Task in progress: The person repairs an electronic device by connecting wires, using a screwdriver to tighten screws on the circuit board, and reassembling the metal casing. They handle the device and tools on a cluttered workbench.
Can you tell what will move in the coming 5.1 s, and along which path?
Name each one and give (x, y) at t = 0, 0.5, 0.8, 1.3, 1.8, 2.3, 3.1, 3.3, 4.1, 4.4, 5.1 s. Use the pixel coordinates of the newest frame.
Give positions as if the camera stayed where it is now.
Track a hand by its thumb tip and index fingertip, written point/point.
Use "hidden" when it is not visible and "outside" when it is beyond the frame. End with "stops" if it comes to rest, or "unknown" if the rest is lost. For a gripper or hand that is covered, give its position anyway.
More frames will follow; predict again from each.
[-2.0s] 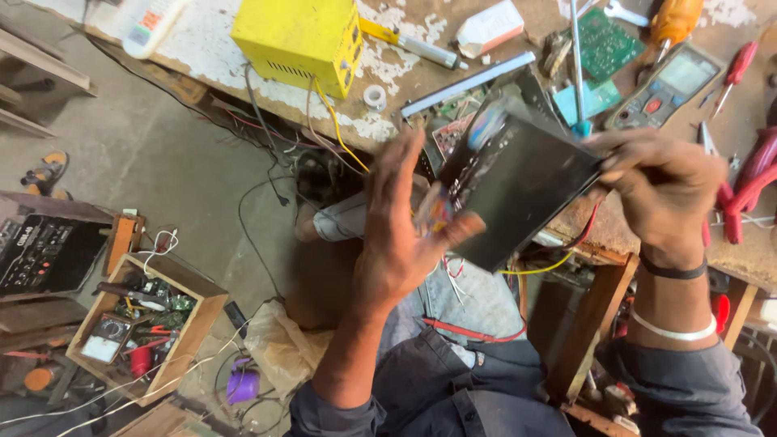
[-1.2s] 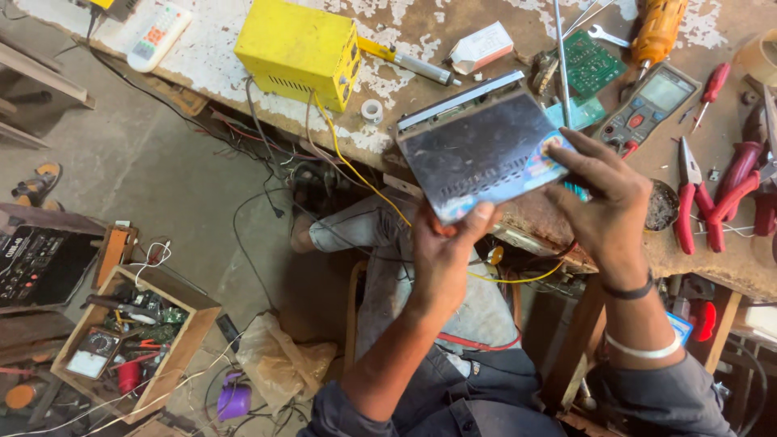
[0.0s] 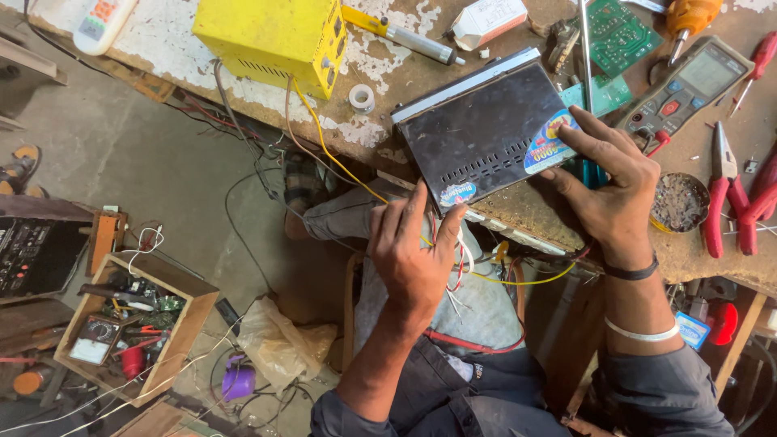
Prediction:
black metal cover with stickers: (488, 136) (490, 135) (489, 134) (487, 129) (484, 129) (483, 123) (487, 127) (488, 120) (499, 105) (496, 104) (492, 88)
amplifier chassis with wires: (478, 117) (478, 117) (478, 117) (478, 117) (478, 117) (478, 117) (478, 117) (478, 117) (511, 87) (511, 97) (511, 130)
left hand: (462, 208)/(423, 181) (465, 207)/(421, 178) (459, 212)/(426, 173) (476, 204)/(449, 157) (474, 200)/(449, 155) (471, 192)/(452, 151) (469, 194)/(429, 124) (471, 204)/(428, 126) (504, 170)/(494, 49) (501, 167)/(499, 44) (506, 131)/(493, 36)
right hand: (545, 172)/(565, 127) (563, 156)/(579, 117) (562, 163)/(571, 127) (564, 153)/(569, 126) (566, 151)/(568, 129) (575, 152)/(572, 128) (558, 156)/(573, 118) (557, 156)/(576, 117) (561, 148)/(565, 119) (565, 144)/(573, 117) (594, 158)/(588, 135)

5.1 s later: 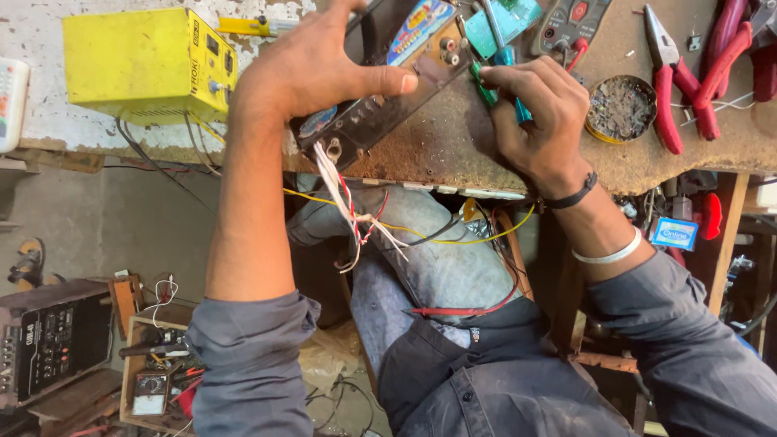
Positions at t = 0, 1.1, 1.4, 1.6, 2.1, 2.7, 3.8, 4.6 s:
black metal cover with stickers: (379, 49) (353, 61) (347, 72) (349, 63) (365, 61) (334, 74) (336, 65) (198, 90)
amplifier chassis with wires: (391, 97) (373, 105) (367, 110) (364, 102) (376, 99) (353, 106) (355, 98) (235, 103)
left hand: (405, 93)/outside (383, 121)/(364, 9) (370, 125)/(371, 25) (375, 118)/(369, 17) (390, 148)/(350, 58) (250, 142)/(271, 91) (235, 117)/(281, 90) (221, 165)/(140, 126)
right hand: (510, 89)/(492, 68) (414, 125)/(418, 21) (413, 126)/(415, 35) (415, 126)/(412, 43) (420, 130)/(416, 46) (404, 115)/(418, 14) (406, 112)/outside (475, 46)/outside

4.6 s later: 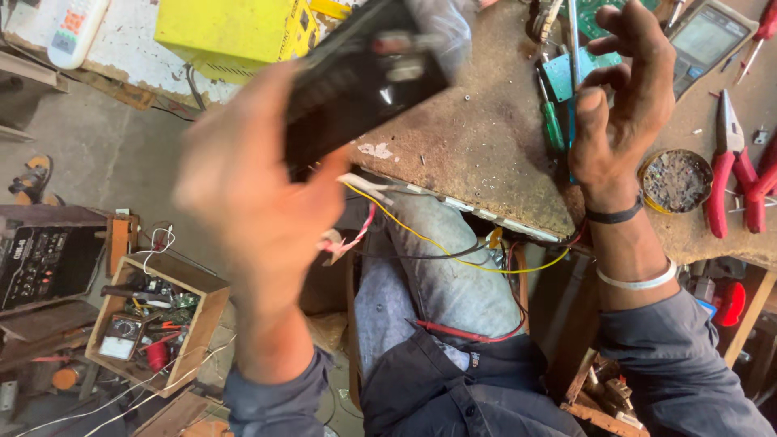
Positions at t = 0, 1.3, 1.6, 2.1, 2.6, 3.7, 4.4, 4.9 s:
black metal cover with stickers: (340, 67) (261, 222) (317, 204) (312, 237) (283, 221) (433, 158) stops
amplifier chassis with wires: (362, 87) (298, 220) (345, 213) (323, 253) (292, 239) (443, 187) stops
long blue-handled screwdriver: (574, 91) (604, 94) (604, 90) (611, 93) stops
grey digital multimeter: (692, 55) (723, 70) (726, 72) (715, 86) stops
yellow-handled soldering iron: (334, 10) (334, 10) (334, 10) (350, 26) (346, 34) stops
small white and pink carton: (459, 6) (459, 6) (459, 6) outside hidden hidden hidden hidden
left hand: (326, 140)/(288, 85) (277, 264)/(226, 240) (326, 247)/(281, 211) (303, 281)/(265, 254) (275, 271)/(245, 241) (420, 195)/(430, 153) stops
right hand: (583, 94)/(635, 13) (588, 129)/(602, 98) (594, 112)/(604, 103) (383, 59)/(388, 32) outside (524, 170)/(526, 148) (523, 174)/(524, 149) (519, 180)/(512, 152)

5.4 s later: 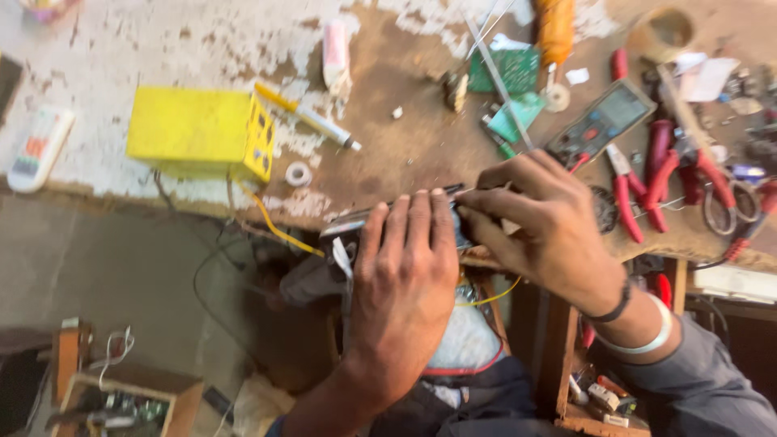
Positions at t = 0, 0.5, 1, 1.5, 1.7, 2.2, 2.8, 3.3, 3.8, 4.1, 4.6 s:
black metal cover with stickers: (401, 212) hidden hidden hidden (429, 177) (427, 180) (419, 183) (419, 184) hidden hidden hidden
amplifier chassis with wires: (407, 231) (418, 238) (411, 224) (412, 211) (416, 202) (417, 205) (418, 208) (420, 209) (419, 211) (415, 219) (413, 212)
small green screwdriver: (501, 146) (501, 146) (501, 146) (501, 146) (501, 146) (501, 146) (587, 130) (550, 155) (527, 166) (516, 158) (524, 145)
left hand: (434, 243)/(429, 193) (479, 254)/(456, 186) (471, 238)/(454, 173) (473, 218)/(458, 160) (483, 217)/(455, 158) (488, 219)/(464, 152) (488, 220)/(463, 158) stops
right hand: (474, 219)/(469, 200) (474, 216)/(470, 198) (470, 198)/(473, 183) (486, 199)/(486, 164) (568, 161)/(576, 138) (529, 177)/(543, 163) (567, 143)/(574, 125) (534, 162)/(579, 104) (503, 164)/(525, 127) (487, 170)/(496, 101) (500, 165)/(503, 90)

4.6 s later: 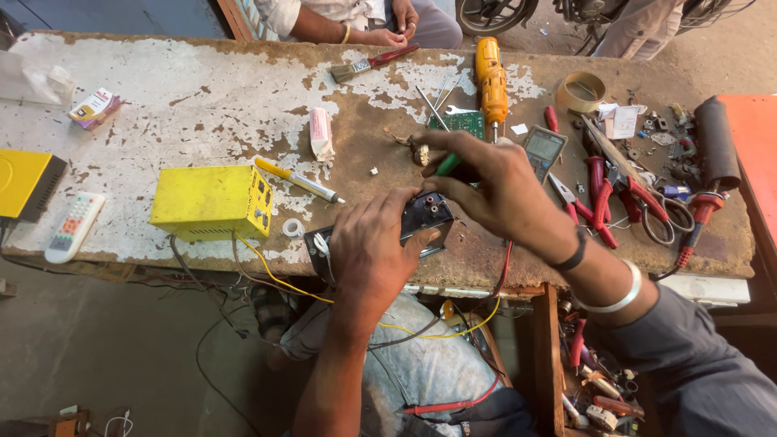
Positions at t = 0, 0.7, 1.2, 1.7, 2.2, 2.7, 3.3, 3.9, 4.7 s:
amplifier chassis with wires: (379, 235) (379, 235) (379, 236) (380, 236) (379, 237) (381, 235) (382, 237) (376, 241) (403, 231)
small green screwdriver: (446, 166) (436, 175) (420, 176) (423, 177) (420, 173) (429, 168) (415, 164) (420, 171) (525, 231)
right hand: (433, 184)/(421, 129) (420, 192)/(406, 130) (405, 196)/(381, 133) (408, 194)/(383, 126) (404, 191)/(381, 134) (419, 186)/(395, 118) (408, 178)/(379, 123) (404, 193)/(368, 118) (518, 242)/(516, 212)

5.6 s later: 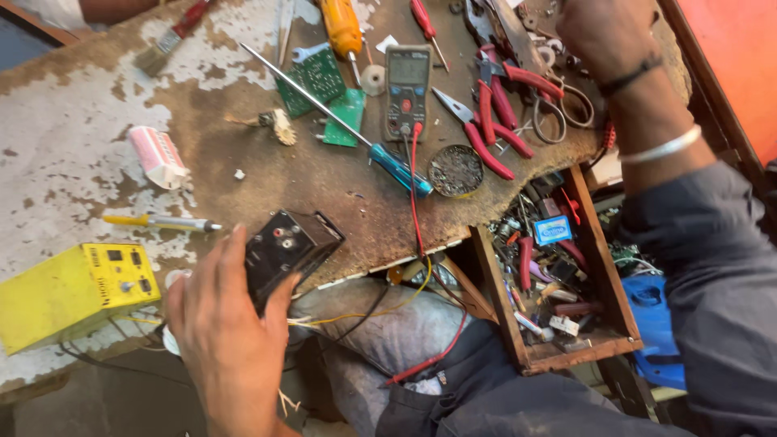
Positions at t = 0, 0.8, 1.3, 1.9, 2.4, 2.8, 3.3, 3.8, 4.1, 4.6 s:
black metal cover with stickers: (257, 261) (236, 295) (244, 307) (223, 334) (212, 339) (222, 308) (263, 261) (262, 260) (261, 258) (248, 267)
amplifier chassis with wires: (260, 269) (254, 309) (264, 322) (251, 351) (243, 348) (244, 320) (270, 285) (278, 282) (277, 281) (262, 294)
small green screwdriver: hidden hidden hidden (255, 355) (254, 365) (238, 379) (241, 363) (248, 363) (255, 347) (248, 347)
left hand: (289, 281)/(231, 234) (253, 348)/(172, 341) (276, 355)/(195, 367) (269, 364)/(183, 374) (268, 366)/(179, 373) (228, 389)/(182, 350) (178, 355)/(215, 315) (186, 345)/(220, 319) (185, 344)/(219, 316) (187, 357)/(196, 328)
right hand: (575, 4)/(570, 5) outside unknown

